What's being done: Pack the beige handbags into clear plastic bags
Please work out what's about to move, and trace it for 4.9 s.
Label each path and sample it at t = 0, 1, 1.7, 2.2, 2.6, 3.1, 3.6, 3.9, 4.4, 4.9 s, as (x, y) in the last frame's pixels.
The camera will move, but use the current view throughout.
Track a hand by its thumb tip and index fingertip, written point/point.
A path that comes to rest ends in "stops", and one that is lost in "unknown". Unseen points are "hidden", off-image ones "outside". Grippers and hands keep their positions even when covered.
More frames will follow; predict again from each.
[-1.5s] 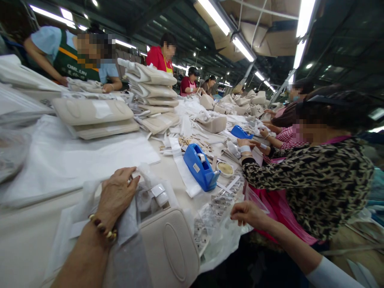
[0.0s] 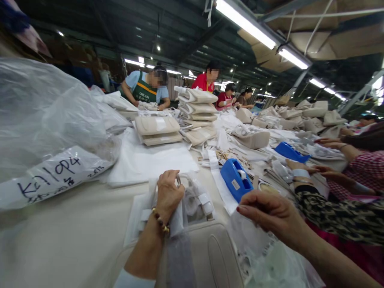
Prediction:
beige handbag with wrapped handles: (195, 236) (189, 240) (188, 236) (194, 220) (195, 222) (188, 207) (186, 197) (188, 196) stops
left hand: (179, 184)/(180, 171) (176, 178)/(179, 179) (176, 184)/(182, 176) (180, 182)/(179, 174) (182, 186)/(181, 178) stops
right hand: (240, 209)/(244, 216) (183, 189)/(185, 190) (195, 204)/(195, 200) (279, 203)/(275, 200) unknown

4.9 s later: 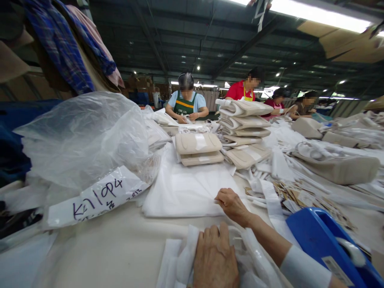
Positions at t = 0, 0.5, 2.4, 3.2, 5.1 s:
beige handbag with wrapped handles: (240, 268) (243, 271) (235, 255) outside (225, 240)
clear plastic bag: (189, 189) (190, 194) (193, 192) (187, 202) (198, 189)
left hand: (228, 247)/(226, 226) (227, 246)/(225, 223) (227, 242)/(218, 225) (218, 234)/(221, 223) unknown
right hand: (217, 200)/(217, 204) (220, 212)/(219, 215) (214, 188)/(213, 185) (228, 208)/(227, 210) (229, 215)/(228, 220)

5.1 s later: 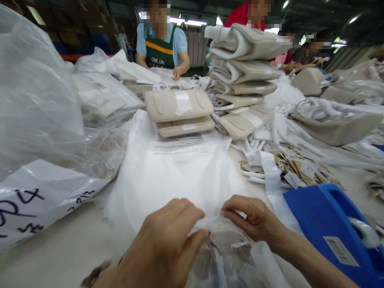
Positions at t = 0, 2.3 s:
clear plastic bag: (177, 186) (193, 186)
right hand: (223, 212)/(222, 215) (264, 199)/(267, 195)

